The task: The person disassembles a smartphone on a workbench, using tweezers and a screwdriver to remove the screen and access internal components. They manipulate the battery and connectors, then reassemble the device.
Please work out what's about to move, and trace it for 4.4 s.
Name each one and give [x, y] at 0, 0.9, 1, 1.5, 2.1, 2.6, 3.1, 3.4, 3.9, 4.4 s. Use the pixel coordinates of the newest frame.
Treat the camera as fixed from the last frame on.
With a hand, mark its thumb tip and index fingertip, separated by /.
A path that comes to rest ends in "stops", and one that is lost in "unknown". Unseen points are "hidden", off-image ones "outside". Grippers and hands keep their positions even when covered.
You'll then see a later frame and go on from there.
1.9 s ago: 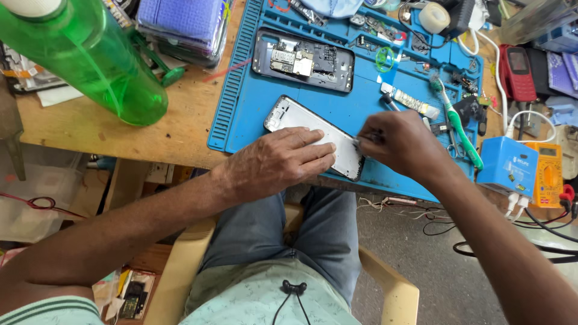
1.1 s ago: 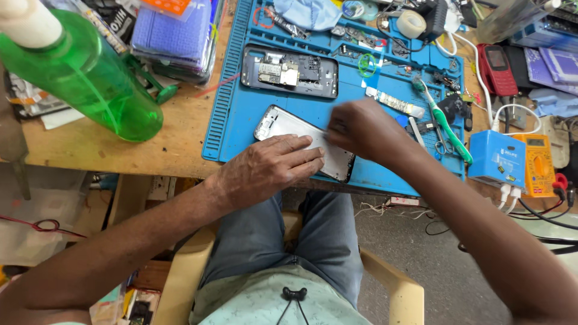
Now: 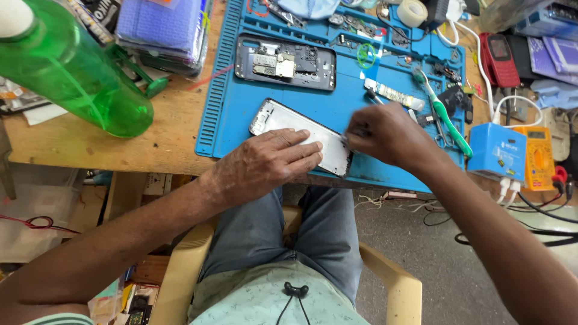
small crumpled grey-blue wipe: [345, 139] [383, 134] [379, 134] [312, 125] hidden hidden [343, 138] [282, 109] [292, 113] [336, 134]
right hand: [349, 142]/[351, 138] [386, 135]/[385, 133] [382, 136]/[383, 130] [316, 121]/[317, 115] [313, 116]/[315, 111] [325, 124]/[328, 120] [348, 137]/[348, 132] [289, 101]/[285, 101] [301, 111]/[299, 107] [343, 134]/[340, 127]

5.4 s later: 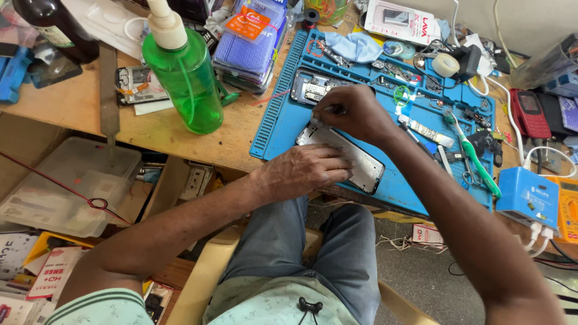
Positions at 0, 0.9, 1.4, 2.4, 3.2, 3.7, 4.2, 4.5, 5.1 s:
phone chassis with silver plate and black rim: [340, 156] [340, 154] [344, 162] [304, 95] [370, 160] [359, 158] stops
small crumpled grey-blue wipe: [316, 118] [388, 172] [429, 202] [482, 223] [440, 204] [397, 162] [398, 168] [398, 172] [398, 179]
left hand: [332, 180]/[348, 172] [329, 180]/[341, 173] [328, 177]/[356, 139] [300, 132]/[292, 91] [364, 190]/[383, 149] [369, 186]/[381, 162] stops
right hand: [320, 117]/[315, 112] [360, 124]/[366, 121] [439, 201]/[438, 191] [494, 220]/[494, 216] [442, 212]/[447, 198] [401, 158]/[403, 158] [403, 152]/[405, 155] [400, 152]/[404, 158] [403, 176]/[403, 177]

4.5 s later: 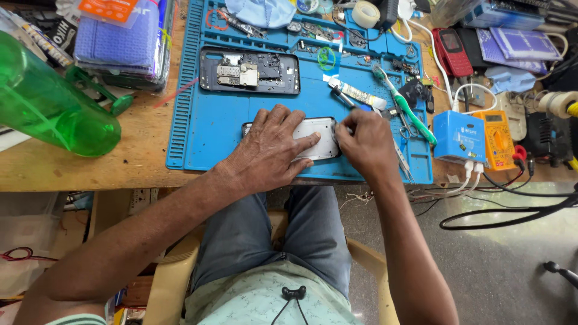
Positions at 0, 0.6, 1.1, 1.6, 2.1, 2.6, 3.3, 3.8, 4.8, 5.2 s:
phone chassis with silver plate and black rim: [292, 140] [291, 141] [292, 140] [292, 143] [300, 147] [291, 146] [280, 139] [292, 141] stops
small crumpled grey-blue wipe: [344, 144] [341, 152] [333, 117] [348, 111] [289, 153] [232, 193] [292, 175] [337, 161] [321, 132] [321, 132]
long metal tweezers: [398, 153] [398, 153] [398, 153] [398, 153] [398, 153] [398, 153] [398, 153] [413, 152] [444, 149] [329, 145]
left hand: [310, 165]/[317, 138] [309, 166]/[316, 138] [309, 167]/[317, 139] [308, 166]/[314, 140] [312, 175]/[314, 140] [242, 172]/[230, 107] [249, 176]/[215, 96] [238, 130]/[230, 127] [211, 133]/[204, 112] [273, 184]/[280, 186]
right hand: [337, 123]/[343, 128] [344, 147]/[345, 148] [333, 117]/[338, 115] [336, 96]/[340, 96] [308, 125]/[306, 122] [257, 160]/[252, 155] [278, 110]/[271, 104] [361, 142]/[359, 129] [429, 163]/[442, 136] [309, 165]/[318, 143]

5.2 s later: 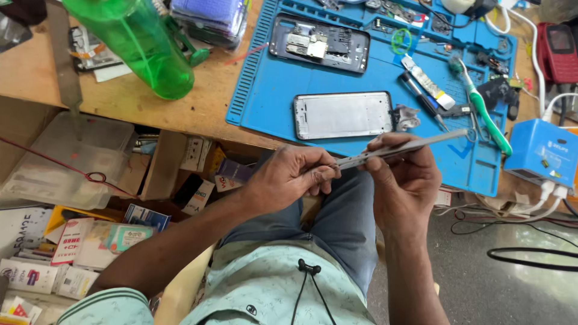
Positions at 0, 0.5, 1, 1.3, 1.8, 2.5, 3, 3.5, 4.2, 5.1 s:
phone chassis with silver plate and black rim: [343, 116] [343, 116] [336, 125] [337, 124] [341, 125] [343, 126] [344, 127] [345, 130] stops
long metal tweezers: [402, 148] [371, 144] [358, 131] [360, 131] [360, 125] [362, 128] [354, 127] [364, 129] [377, 136] [344, 153]
left hand: [330, 177]/[336, 180] [302, 163]/[289, 97] [314, 167]/[293, 88] [314, 167]/[294, 88] [315, 165]/[297, 89] [313, 165]/[293, 86] [313, 164]/[295, 87] [314, 166]/[295, 89] stops
right hand: [373, 166]/[388, 146] [348, 135]/[352, 127] [334, 122]/[337, 117] [336, 122]/[337, 118] [337, 118]/[334, 114] [339, 120]/[335, 116] [330, 123]/[329, 116] [341, 120]/[339, 116] [348, 125]/[349, 116] [326, 141]/[330, 124]

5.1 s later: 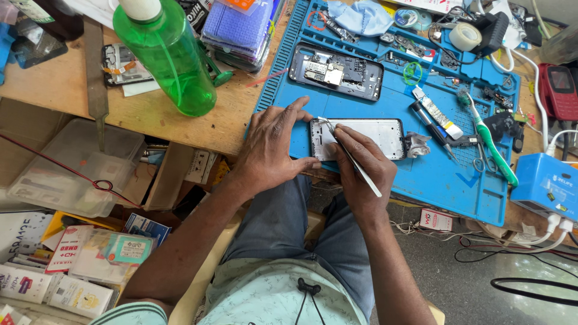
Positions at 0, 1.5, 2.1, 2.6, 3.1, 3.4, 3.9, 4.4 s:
long metal tweezers: [353, 160] [372, 175] [383, 191] [412, 194] [421, 200] [402, 188] [355, 231] [395, 210]
thin translucent tape backing strip: [323, 120] [374, 111] [384, 113] [391, 115] [389, 153] [180, 204] hidden hidden
left hand: [319, 169]/[304, 97] [362, 88]/[360, 86] [350, 127]/[364, 98] [368, 86]/[370, 90] [361, 105]/[372, 103] [172, 195]/[175, 192] [207, 203]/[214, 183] [242, 200]/[240, 210]
right hand: [333, 147]/[337, 130] [353, 165]/[362, 146] [362, 170]/[370, 151] [401, 185]/[409, 166] [408, 185]/[416, 165] [391, 177]/[392, 162] [334, 225]/[326, 209] [378, 191]/[376, 178]

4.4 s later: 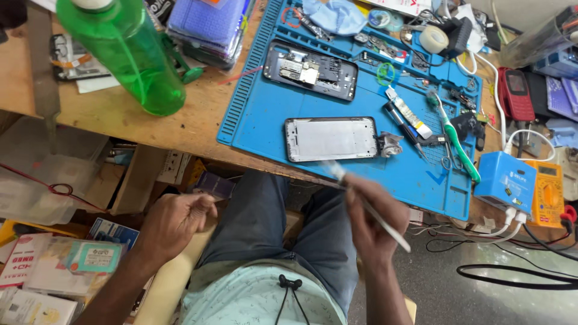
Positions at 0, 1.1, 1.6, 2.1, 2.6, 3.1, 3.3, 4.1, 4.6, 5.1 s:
long metal tweezers: [368, 206] [337, 164] [335, 164] [361, 168] [393, 169] [390, 167] stops
left hand: [216, 201]/[215, 212] [295, 174]/[283, 102] [297, 171]/[281, 103] [295, 168]/[281, 103] [293, 170]/[284, 103] [293, 169]/[284, 104] [294, 170]/[283, 102] [295, 170]/[284, 102] [348, 126]/[356, 107] [359, 116]/[363, 115]
right hand: [351, 188]/[349, 176] [323, 153]/[329, 137] [322, 154]/[326, 140] [347, 151]/[354, 138] [378, 152]/[385, 142] [375, 151]/[383, 140] stops

